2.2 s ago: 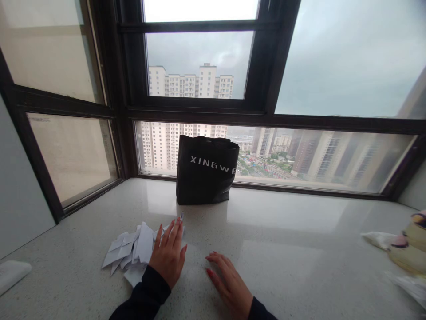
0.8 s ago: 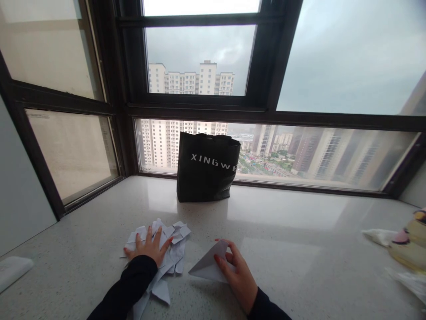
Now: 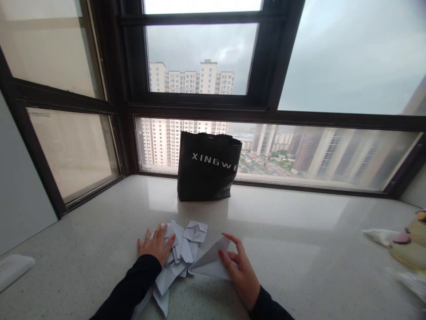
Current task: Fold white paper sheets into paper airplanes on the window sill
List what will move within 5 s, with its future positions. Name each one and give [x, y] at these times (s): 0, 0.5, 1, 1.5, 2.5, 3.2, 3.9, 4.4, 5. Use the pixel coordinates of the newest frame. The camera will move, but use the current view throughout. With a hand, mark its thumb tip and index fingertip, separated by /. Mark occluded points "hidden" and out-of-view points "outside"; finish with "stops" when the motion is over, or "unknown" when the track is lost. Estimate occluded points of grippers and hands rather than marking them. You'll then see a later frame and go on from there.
white paper airplane: [213, 260] [215, 252] [210, 259] [213, 257] [217, 264] [214, 248] [221, 252] [231, 239] [228, 243]
white paper airplane: hidden hidden [169, 227] [167, 221] [206, 247] hidden hidden hidden hidden
left hand: [170, 237]/[167, 225] [172, 235]/[171, 221] [173, 225]/[169, 226] [165, 228]/[162, 213] [195, 245]/[207, 245] [204, 255]/[207, 242] [220, 282]/[228, 267] [197, 274]/[204, 250] [196, 260]/[209, 250]
right hand: [223, 252]/[224, 238] [227, 250]/[227, 234] [220, 255]/[219, 238] [226, 251]/[227, 232] [227, 262]/[231, 240] [228, 249]/[233, 234] [222, 256]/[223, 261] [237, 238]/[238, 246] [233, 240]/[235, 250]

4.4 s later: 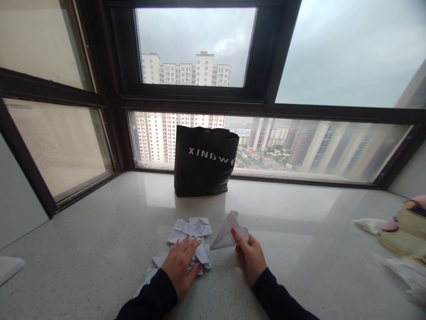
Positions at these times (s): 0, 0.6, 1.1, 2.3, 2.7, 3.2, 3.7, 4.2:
white paper airplane: [228, 233] [225, 237] [217, 249] [212, 258] [209, 264] [212, 256] [214, 253] [213, 251]
white paper airplane: hidden hidden [171, 224] [198, 247] [199, 255] hidden hidden hidden
left hand: [195, 268]/[202, 245] [194, 255]/[206, 245] [164, 222]/[165, 213] [196, 244]/[203, 235] [200, 248]/[209, 244] [201, 252]/[216, 254] [206, 254]/[217, 255] [210, 259]/[216, 247]
right hand: [234, 232]/[235, 240] [231, 234]/[233, 243] [223, 244]/[222, 248] [217, 253]/[214, 252] [216, 259]/[214, 258] [219, 251]/[221, 257] [217, 254]/[222, 232] [223, 244]/[221, 242]

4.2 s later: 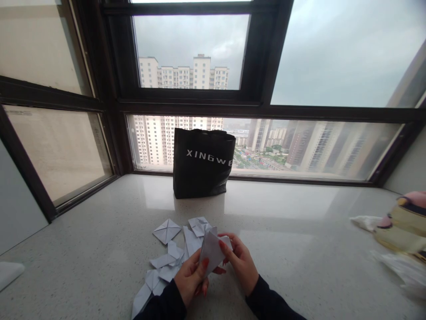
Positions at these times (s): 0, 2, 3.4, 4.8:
white paper airplane: [212, 251] [235, 219] stops
long folded white paper: [191, 243] [191, 243] [187, 243] [189, 232]
long folded white paper: hidden hidden [194, 264] [202, 243]
right hand: [221, 244]/[219, 242] [246, 218]/[250, 216] [201, 254]/[200, 227] [200, 261]/[192, 257]

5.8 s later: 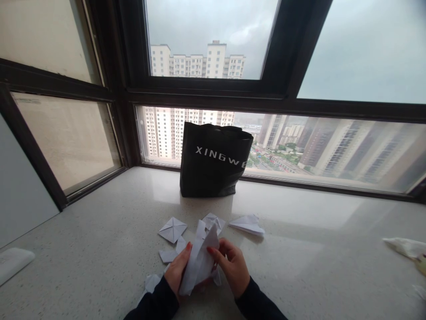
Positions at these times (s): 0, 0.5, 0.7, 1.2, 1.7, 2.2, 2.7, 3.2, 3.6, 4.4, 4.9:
long folded white paper: [197, 261] [202, 258] [201, 257] [203, 259] [214, 271] [239, 312] [224, 301] [221, 299] [218, 302] [244, 283] [243, 282]
long folded white paper: hidden hidden hidden hidden [207, 249] [207, 249] [208, 253] [200, 247] [196, 238] [239, 291] hidden
left hand: [191, 244]/[198, 247] [210, 269]/[208, 254] [209, 272]/[207, 254] [208, 275]/[209, 253] [213, 285]/[220, 272] outside/[240, 316] [202, 250]/[215, 250] [188, 243]/[193, 240] [187, 241]/[196, 227] [242, 296]/[248, 292] [240, 286]/[247, 290]
right hand: [210, 248]/[212, 253] [205, 252]/[208, 257] [206, 253]/[208, 248] [211, 244]/[212, 243] [219, 251]/[217, 228] [245, 312]/[240, 317] [247, 307]/[243, 308] [248, 307]/[242, 310] [248, 309]/[242, 312] [259, 297]/[253, 300] [262, 290]/[257, 276]

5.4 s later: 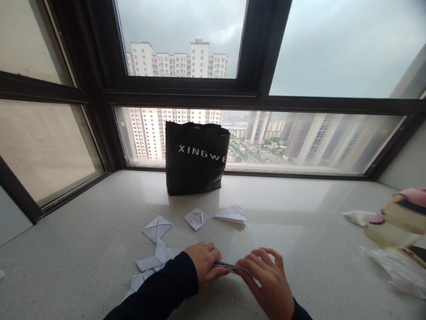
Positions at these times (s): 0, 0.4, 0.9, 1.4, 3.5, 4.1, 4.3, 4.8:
long folded white paper: [227, 266] [228, 264] [228, 268] [231, 264] [232, 232] stops
left hand: [226, 273]/[220, 267] [220, 267]/[215, 265] [218, 273]/[215, 268] [217, 267]/[214, 267] [220, 224]/[218, 217] unknown
right hand: [234, 269]/[237, 270] [234, 268]/[234, 266] [234, 269]/[239, 273] [237, 266]/[240, 269] [246, 228]/[252, 225] [245, 228]/[252, 221] [247, 225]/[254, 220] [264, 220]/[263, 215]

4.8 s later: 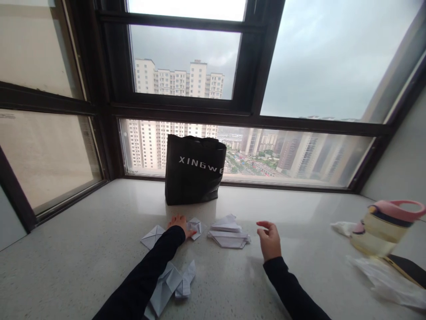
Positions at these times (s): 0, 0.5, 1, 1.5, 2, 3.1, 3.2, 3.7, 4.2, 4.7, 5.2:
small square paper origami: [194, 228] [200, 236] [213, 282] [221, 257] [213, 287] [225, 311] [224, 312] [214, 298] [204, 285] [197, 279] [208, 293]
square folded white paper: hidden hidden [160, 292] [166, 278] [200, 261] [194, 253] [198, 268] [200, 282] [200, 298] [195, 288] [210, 306]
left hand: [188, 224]/[186, 218] [196, 235]/[196, 231] [209, 281]/[209, 288] [162, 297]/[171, 274] [195, 280]/[204, 269] [181, 274]/[193, 283] [183, 285]/[195, 294] [198, 287]/[201, 272] [192, 282]/[191, 255] [192, 275]/[189, 253] [199, 283]/[198, 255]
right hand: [258, 229]/[258, 224] [235, 259]/[226, 247] [221, 286]/[215, 260] [236, 267]/[237, 248] [227, 276]/[224, 255] [236, 293]/[229, 290] [236, 292]/[228, 290] [231, 285]/[223, 271] outside/[209, 286] [222, 303]/[207, 288] [216, 290]/[213, 297]

